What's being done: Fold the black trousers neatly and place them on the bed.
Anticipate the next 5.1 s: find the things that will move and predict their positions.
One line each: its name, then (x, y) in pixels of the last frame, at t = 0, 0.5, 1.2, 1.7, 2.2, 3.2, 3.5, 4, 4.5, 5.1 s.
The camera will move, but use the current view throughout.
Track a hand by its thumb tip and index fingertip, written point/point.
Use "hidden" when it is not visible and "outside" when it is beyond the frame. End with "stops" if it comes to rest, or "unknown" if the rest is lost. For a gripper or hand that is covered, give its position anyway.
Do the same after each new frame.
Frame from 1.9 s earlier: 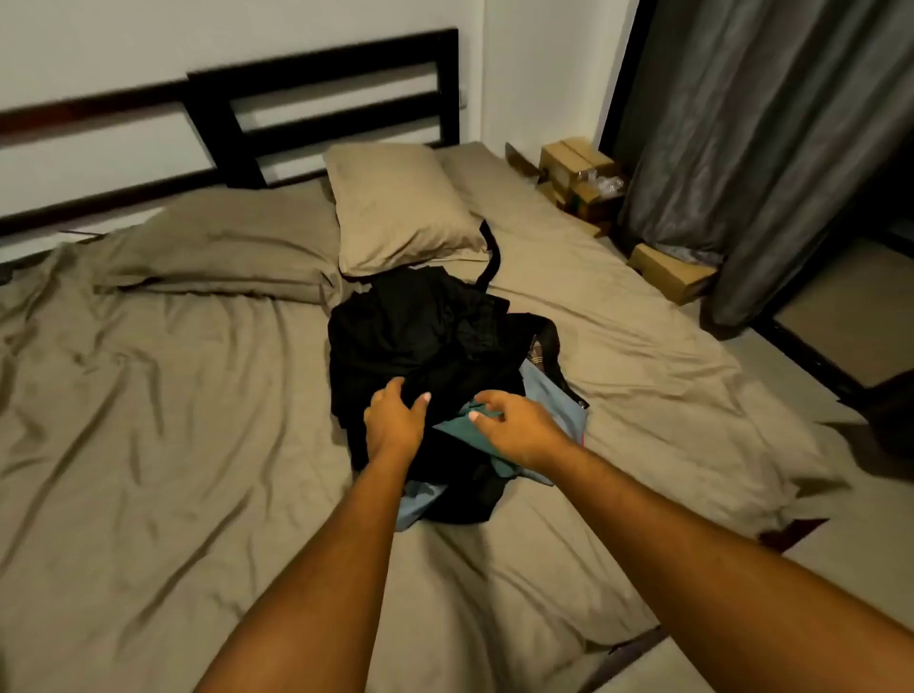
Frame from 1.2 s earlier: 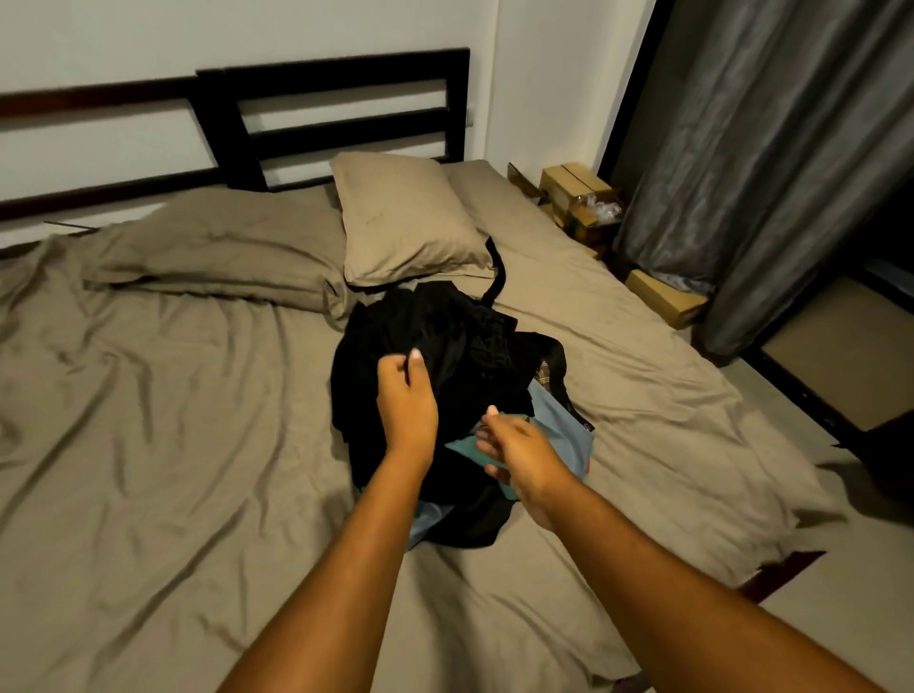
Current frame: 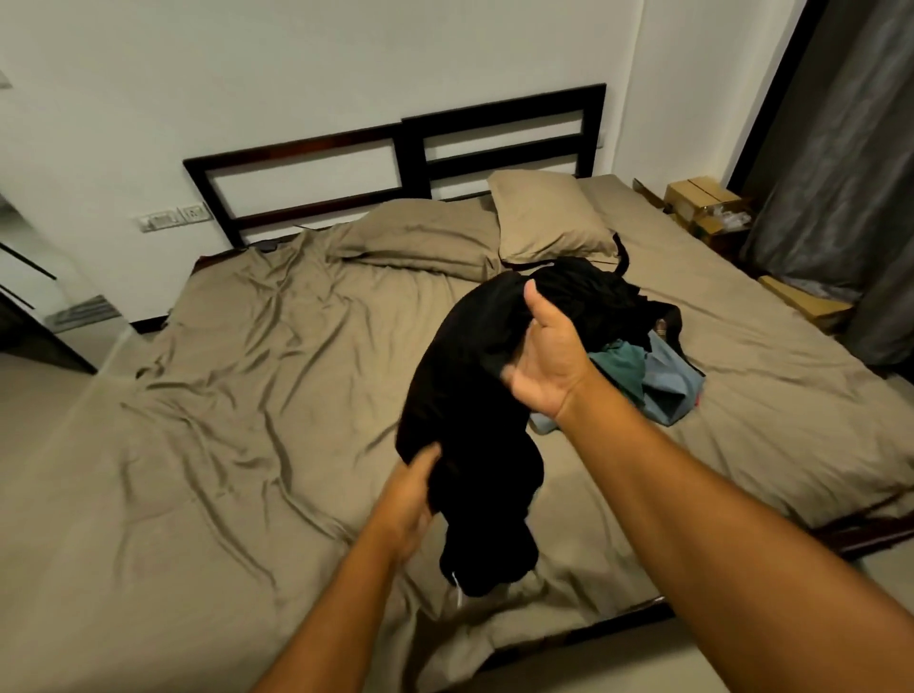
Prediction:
black trousers with white drawstring: (471, 429) (354, 461) (369, 459) (395, 436) (360, 430) (418, 261) (425, 202) (461, 137) (463, 239) (482, 328)
left hand: (439, 434)/(453, 433) (332, 388)/(343, 370) (337, 379)/(343, 359) (360, 335)/(366, 337) (338, 329)/(349, 314) (286, 86)/(283, 52) outside outside outside (499, 129)/(491, 93)
right hand: (520, 288)/(477, 307) (369, 394)/(354, 412) (383, 367)/(398, 369) (438, 328)/(442, 341) (419, 341)/(421, 334) outside outside outside outside (486, 158)/(466, 151)

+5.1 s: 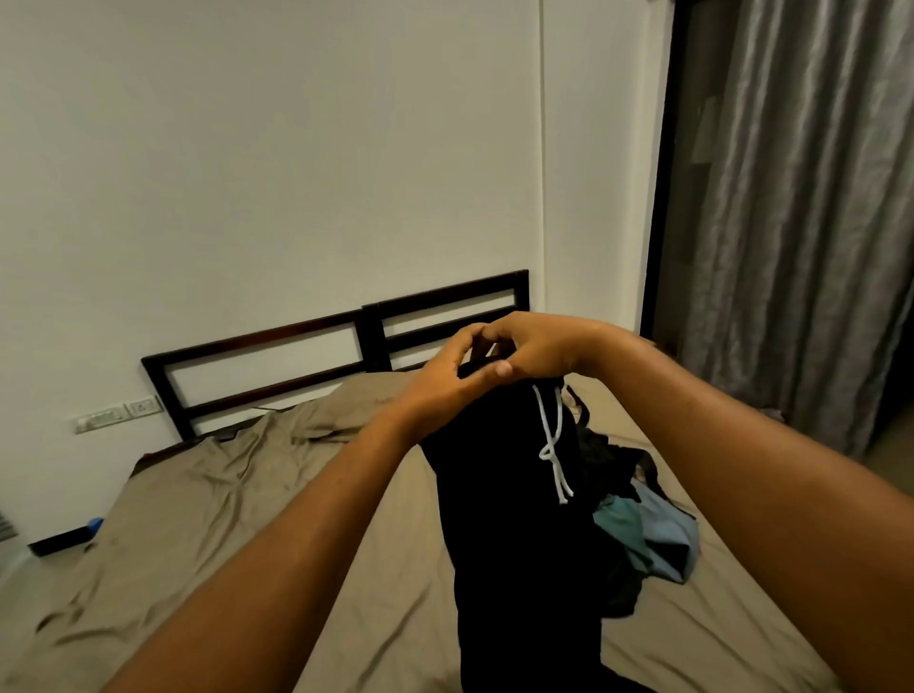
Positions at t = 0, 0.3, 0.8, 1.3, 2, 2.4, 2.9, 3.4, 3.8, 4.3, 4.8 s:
black trousers with white drawstring: (521, 536) (538, 558) (503, 582) (466, 571) outside outside outside outside outside outside outside
left hand: (514, 362)/(491, 327) (516, 406)/(505, 399) (477, 383)/(474, 401) (228, 595)/(240, 607) outside outside outside outside outside outside/(453, 679) (499, 648)/(504, 661)
right hand: (499, 378)/(479, 373) (503, 393)/(497, 367) (516, 560)/(512, 560) (396, 506)/(419, 500) outside outside outside outside outside (540, 658)/(554, 660) (647, 687)/outside

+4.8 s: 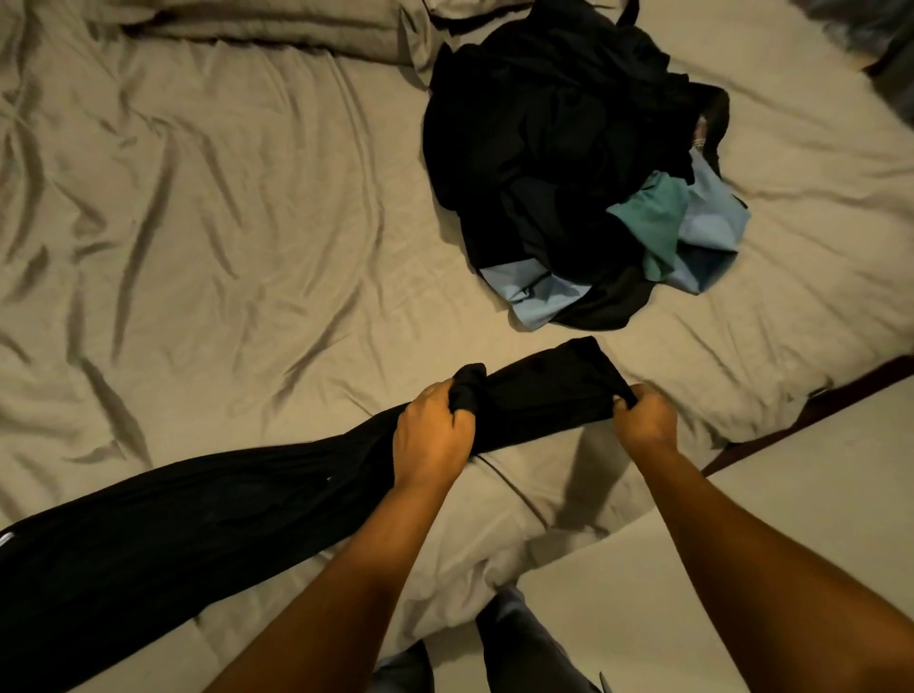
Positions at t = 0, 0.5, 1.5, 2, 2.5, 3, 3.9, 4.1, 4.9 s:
black trousers with white drawstring: (293, 500) (304, 500) (303, 487) (333, 472) (343, 467) (350, 463) (237, 519) (235, 517) (228, 528)
left hand: (453, 396)/(459, 408) (536, 375)/(533, 348) (400, 396)/(400, 399) (451, 412)/(444, 377) (493, 461)/(500, 388) (557, 424)/(537, 377) (376, 439)/(349, 418) (395, 440)/(363, 410) (359, 424)/(425, 443)
right hand: (621, 404)/(624, 406) (605, 364)/(592, 379) (613, 386)/(605, 352) (623, 385)/(637, 364) (607, 387)/(640, 399) (606, 394)/(596, 381) (466, 435)/(491, 409) (465, 429)/(494, 415) (382, 504)/(365, 424)

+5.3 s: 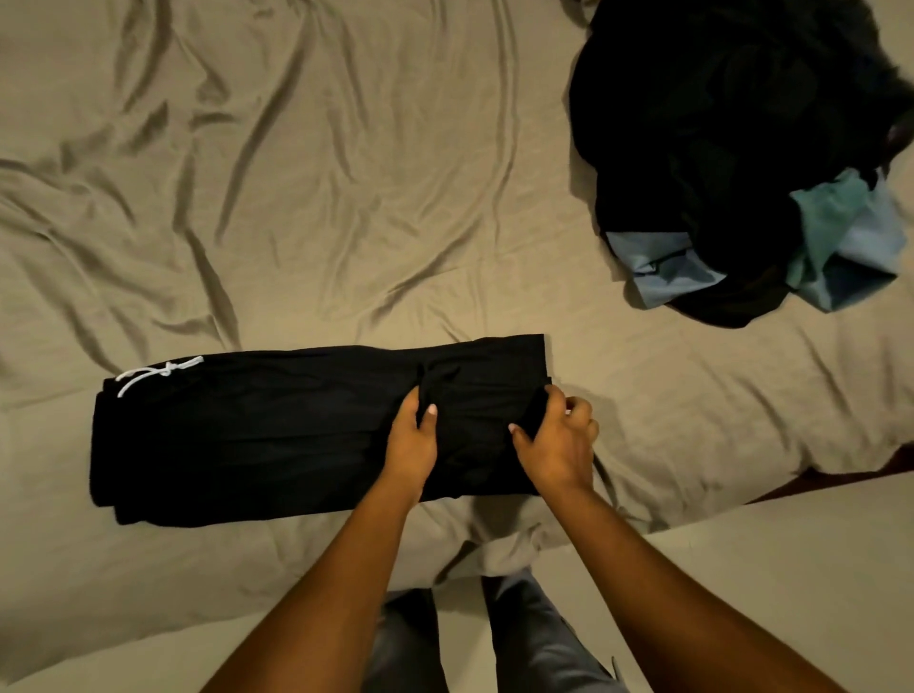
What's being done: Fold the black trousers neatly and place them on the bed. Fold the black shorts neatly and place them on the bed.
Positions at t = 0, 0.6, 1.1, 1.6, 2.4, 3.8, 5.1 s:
black trousers with white drawstring: (321, 429) (324, 432) (348, 432) (343, 422) (432, 414) (414, 235) (402, 230)
left hand: (432, 403)/(421, 382) (499, 425)/(468, 392) (447, 370)/(495, 385) (359, 433)/(340, 418) (425, 375)/(480, 391) (356, 211)/(344, 206) (835, 191)/(771, 136)
right hand: (513, 431)/(548, 393) (512, 430)/(511, 404) (439, 442)/(456, 361) (454, 426)/(493, 416) (437, 423)/(452, 368) (460, 199)/(472, 198) (847, 200)/(883, 184)

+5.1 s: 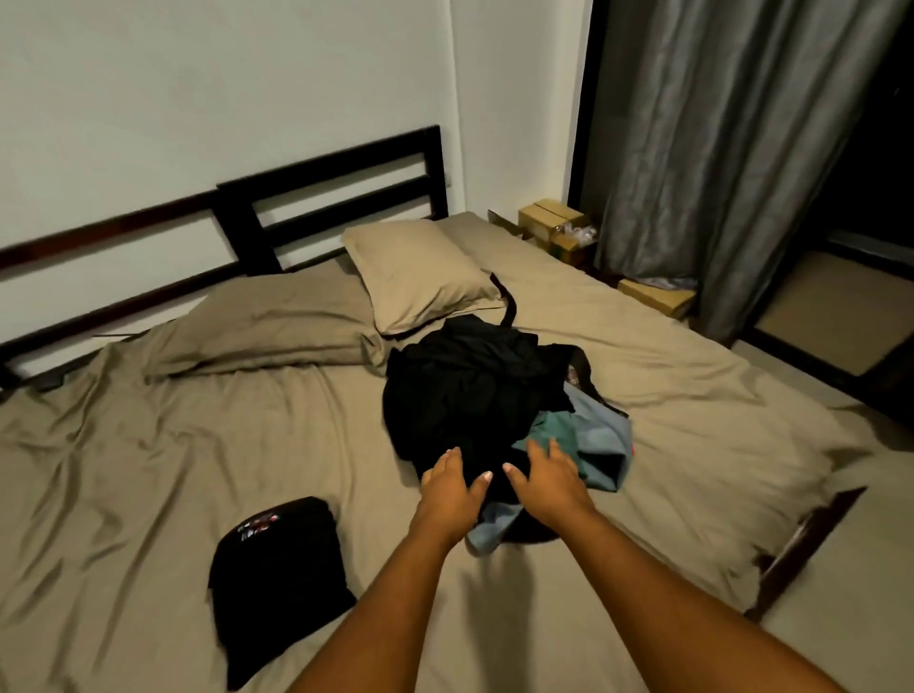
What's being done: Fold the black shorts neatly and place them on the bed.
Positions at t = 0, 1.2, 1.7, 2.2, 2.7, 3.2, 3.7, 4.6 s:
black shorts: (478, 372) (478, 372) (480, 367) (532, 370) (545, 441) (361, 527) (386, 633) (393, 603)
left hand: (487, 467)/(452, 443) (505, 408)/(492, 404) (517, 412)/(481, 394) (586, 388)/(569, 355) (371, 346)/(379, 350) outside/(53, 496) outside (230, 517)/(223, 545)
right hand: (507, 461)/(532, 437) (537, 410)/(530, 406) (522, 371)/(523, 380) (580, 351)/(573, 355) (713, 297)/(703, 287) (557, 405)/(561, 419) (493, 398)/(480, 432) (345, 466)/(364, 484)

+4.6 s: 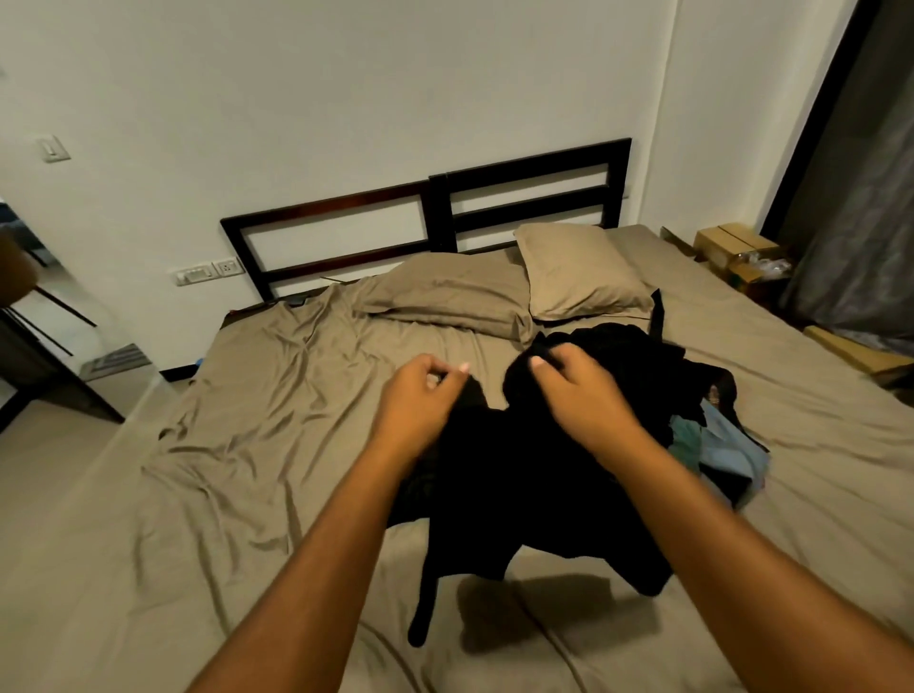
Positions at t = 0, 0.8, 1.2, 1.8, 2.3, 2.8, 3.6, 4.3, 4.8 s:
black shorts: (521, 486) (498, 517) (539, 524) (485, 530) (434, 561) (392, 621) (392, 617) (394, 601) (389, 610)
left hand: (465, 364)/(453, 382) (352, 387)/(358, 407) (486, 375)/(488, 379) (486, 403)/(468, 390) (298, 515)/(298, 515) (276, 601)/(268, 610) (289, 643)/(263, 646) (295, 581)/(300, 594) (287, 634)/(268, 630)
right hand: (534, 356)/(539, 374) (602, 356)/(589, 372) (478, 420)/(484, 375) (509, 538)/(502, 491) (534, 509)/(537, 513) (443, 562)/(444, 539) (375, 673)/(381, 607) (294, 652)/(327, 620) (329, 691)/(331, 686)

